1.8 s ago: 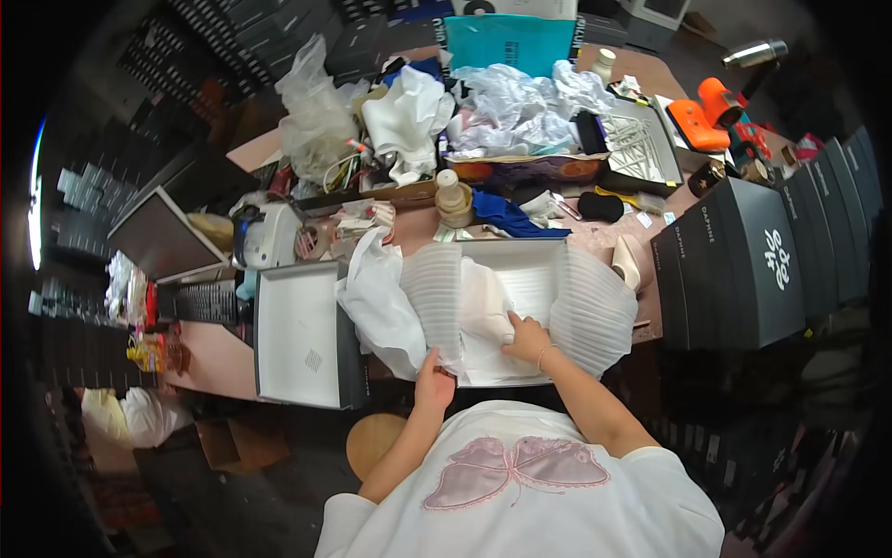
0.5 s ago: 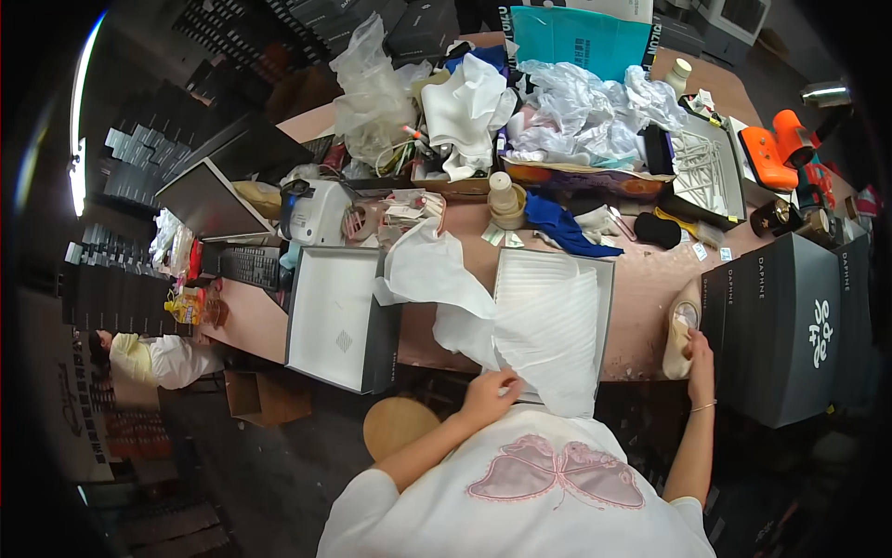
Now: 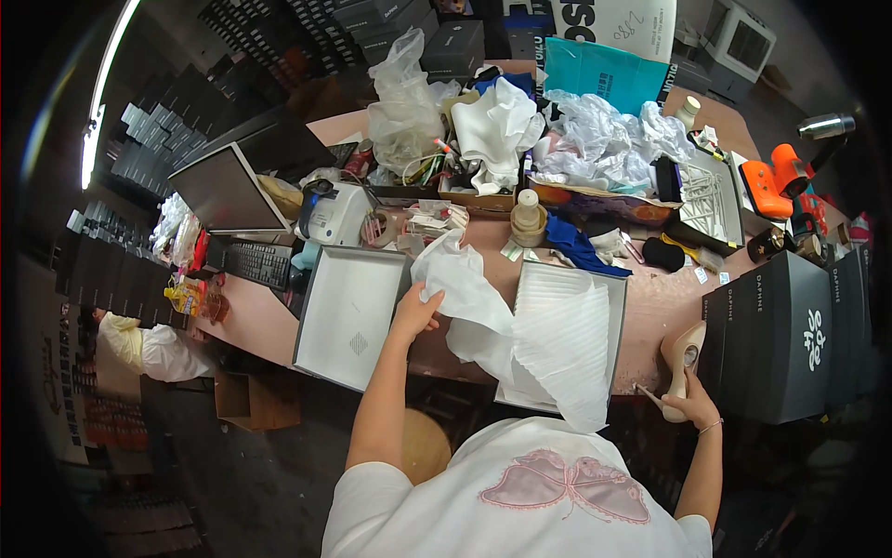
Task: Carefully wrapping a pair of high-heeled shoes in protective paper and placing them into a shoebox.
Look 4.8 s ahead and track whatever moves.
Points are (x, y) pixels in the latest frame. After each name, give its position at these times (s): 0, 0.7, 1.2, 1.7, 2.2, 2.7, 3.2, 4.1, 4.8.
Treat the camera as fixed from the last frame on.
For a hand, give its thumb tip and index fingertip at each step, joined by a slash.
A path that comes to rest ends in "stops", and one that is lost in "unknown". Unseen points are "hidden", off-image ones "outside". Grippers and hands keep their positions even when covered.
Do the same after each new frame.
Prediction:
beige high-heeled shoe: (680, 368) (562, 353) (451, 344) (500, 346) (559, 348) (555, 306) (551, 313) hidden hidden
white dust bag: (460, 282) (419, 213) (332, 341) (351, 309) (470, 315) (523, 287) (533, 320) (438, 337) (432, 367)
left hand: (438, 293)/(425, 284) (408, 294)/(412, 282) (330, 384)/(320, 356) (367, 328)/(378, 312) (470, 326)/(491, 310) (565, 412)/(567, 399) (533, 451)/(563, 429) (370, 330)/(367, 300) (376, 375)/(403, 347)
right hand: (667, 397)/(683, 366) (643, 418)/(591, 371) (494, 362)/(471, 344) (613, 378)/(542, 349) (617, 358)/(568, 345) (595, 326)/(575, 294) (518, 345)/(534, 300) (483, 424)/(472, 413) (463, 413)/(473, 353)

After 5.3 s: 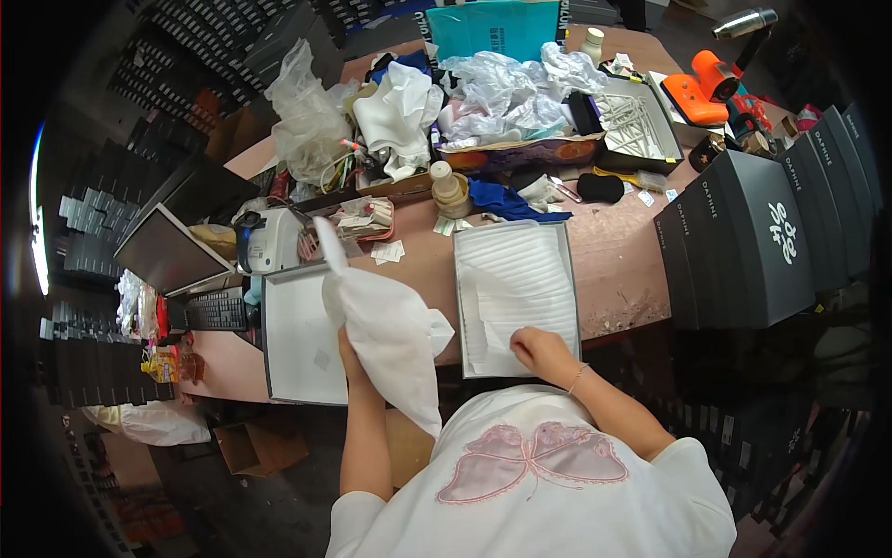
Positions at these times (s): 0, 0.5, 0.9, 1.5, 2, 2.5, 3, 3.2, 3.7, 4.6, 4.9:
grey shoebox lid with white logo: (308, 336) (308, 336) (308, 336) (308, 336) (308, 336) (308, 336) (308, 336) (308, 336) (308, 336) (524, 290) (471, 307)
white ribbed foam sheet: (517, 299) (524, 283) (618, 275) (590, 280) (498, 256) (498, 256) (498, 256) (498, 256) (498, 256) hidden hidden
white dust bag: (387, 331) (421, 293) (516, 287) (499, 295) (447, 281) (478, 290) (470, 285) (475, 288) (477, 295) (477, 295) hidden
left hand: (345, 318)/(374, 300) (392, 275)/(417, 267) (501, 262)/(508, 268) (488, 284)/(470, 279) (467, 314)/(460, 294) (499, 354)/(507, 327) (505, 364)/(503, 330) (504, 352)/(500, 329) (396, 336)/(371, 320) (485, 356)/(465, 324) (424, 338)/(423, 330)
right hand: (516, 358)/(514, 342) (492, 344)/(497, 337) (682, 306)/(659, 316) (622, 322)/(624, 328) (516, 378)/(492, 338) (496, 307)/(484, 268) (485, 292)/(461, 267) (495, 300)/(476, 273) (516, 309)/(518, 269) (592, 277)/(583, 280) (524, 296)/(524, 301)

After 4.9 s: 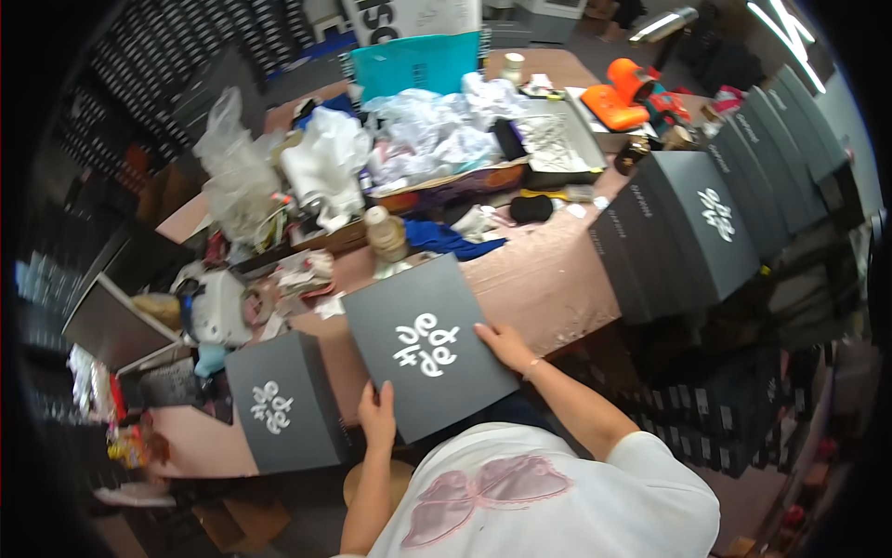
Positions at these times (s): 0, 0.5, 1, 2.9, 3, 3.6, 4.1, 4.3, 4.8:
second grey shoebox base with white interior: (329, 405) (329, 405) (329, 405) (329, 405) (329, 405) (386, 412) (453, 352) (446, 331) (446, 331)
second grey shoebox lid with white logo: (279, 405) (279, 405) (279, 405) (279, 405) (279, 405) (342, 394) (445, 331) (450, 320) (324, 377)
left hand: (386, 384)/(383, 376) (373, 378)/(385, 378) (353, 330)/(352, 336) (422, 401)/(378, 397) (368, 424)/(327, 435) (371, 455)/(376, 441) (400, 371)/(411, 371) (390, 371)/(410, 365) (337, 415)/(300, 385)
right hand: (477, 326)/(477, 331) (470, 337)/(467, 331) (481, 355)/(487, 343) (697, 284)/(691, 264) (639, 297)/(634, 280) (467, 404)/(454, 382) (497, 319)/(502, 325) (521, 290)/(506, 306) (418, 435)/(402, 404)

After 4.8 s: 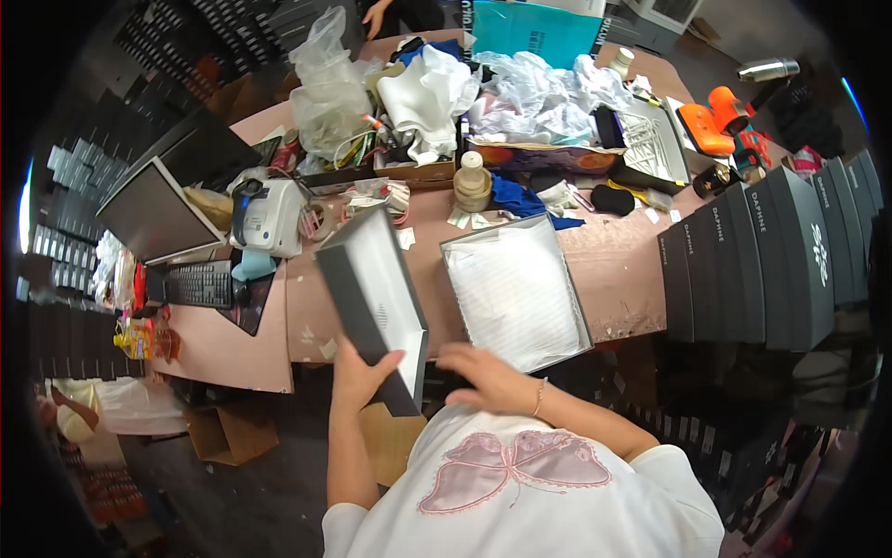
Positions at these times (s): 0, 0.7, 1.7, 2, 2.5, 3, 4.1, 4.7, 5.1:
second white ribbed foam sheet: (516, 296) (525, 288) (420, 324) (439, 319) (464, 303) (471, 301) (514, 301) (498, 306) (502, 304)
high-heeled shoe in crumpled white bag: hidden (527, 303) (550, 313) (601, 291) (641, 263) (651, 269) stops
small white desiccant packet: hidden hidden hidden hidden (597, 273) (586, 275) (531, 276) stops
left hand: (383, 349)/(350, 309) (533, 400)/(539, 385) (463, 339)/(448, 302) (494, 305)/(484, 283) (498, 352)/(486, 338) (498, 323)/(498, 323) (593, 388)/(603, 367) (473, 345)/(442, 312) (464, 318)/(446, 302)
right hand: (459, 388)/(454, 353) (503, 371)/(475, 329) (569, 302)/(552, 287) (612, 294)/(600, 277) (638, 255)/(639, 235) (580, 292)/(585, 268) (531, 301)/(535, 268) (612, 278)/(621, 281) (573, 303)/(578, 271)

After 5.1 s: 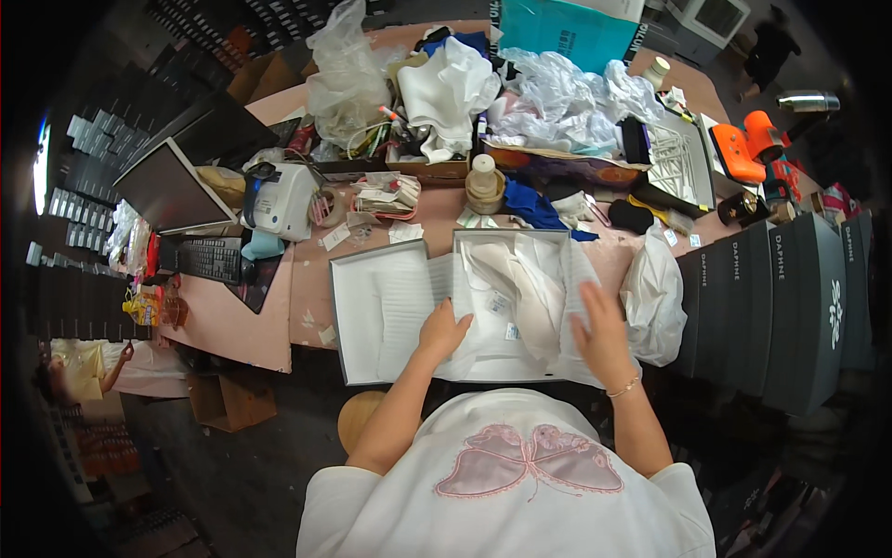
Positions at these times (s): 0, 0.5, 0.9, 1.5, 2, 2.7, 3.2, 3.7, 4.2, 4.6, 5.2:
second grey shoebox base with white interior: (511, 306) (537, 297) (514, 299) (526, 286) stops
second white ribbed foam sheet: (495, 318) (507, 312) (501, 315) (573, 285) stops
second beige high-heeled shoe: (524, 293) (559, 284) (524, 284) (513, 241) (516, 266) (593, 334) (624, 289) (540, 321) (503, 312) (512, 340) (510, 358)
second white dust bag: (527, 293) (562, 284) (528, 286) (513, 243) (523, 270) (506, 351) (530, 313) (530, 334) stops
white shoe support stick: hidden hidden hidden hidden hidden (593, 318) (635, 297) (543, 336) (687, 154) hidden hidden
left hand: (462, 321)/(447, 302) (456, 299)/(466, 294) (473, 314)/(459, 289) (510, 314)/(527, 316) (463, 312)/(498, 308) (423, 328)/(427, 308) (506, 345)/(511, 325) (498, 303)/(513, 291) (452, 264)/(482, 260) (467, 313)/(498, 305) (473, 322)/(508, 324)
right hand: (571, 324)/(580, 291) (630, 301)/(587, 291) (569, 280)/(575, 269) (538, 278)/(560, 235) (579, 298)/(584, 289) (630, 306)/(611, 279) (662, 338)/(653, 324) (539, 357)/(541, 355) (650, 202)/(659, 181) (509, 322)/(497, 310) (514, 337)/(508, 326)

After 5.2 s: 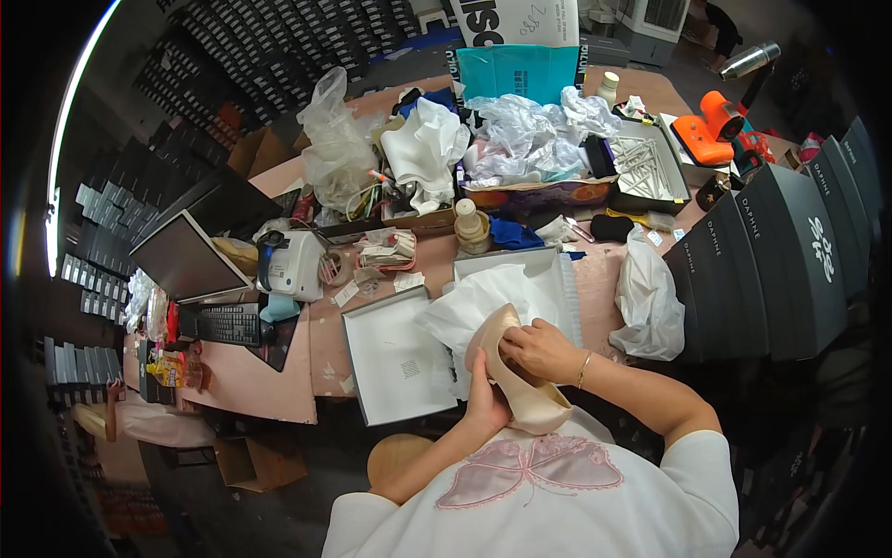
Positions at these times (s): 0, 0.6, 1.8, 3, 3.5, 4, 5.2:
second beige high-heeled shoe: (513, 371) (490, 363) (528, 364) (467, 375) (457, 389) (470, 375) (500, 353)
white toe insert: hidden (483, 342) (539, 305) stops
left hand: (476, 346)/(510, 345) (449, 348)/(480, 341) (505, 402)/(484, 332) (428, 303)/(441, 312) (403, 327)/(409, 323) (423, 323)/(433, 312) (476, 346)/(482, 342)
right hand: (516, 355)/(508, 346) (528, 320)/(532, 312) (538, 365)/(503, 329) (448, 377)/(459, 372) (430, 389)/(436, 381) (488, 427)/(467, 382) (494, 335)/(483, 328)

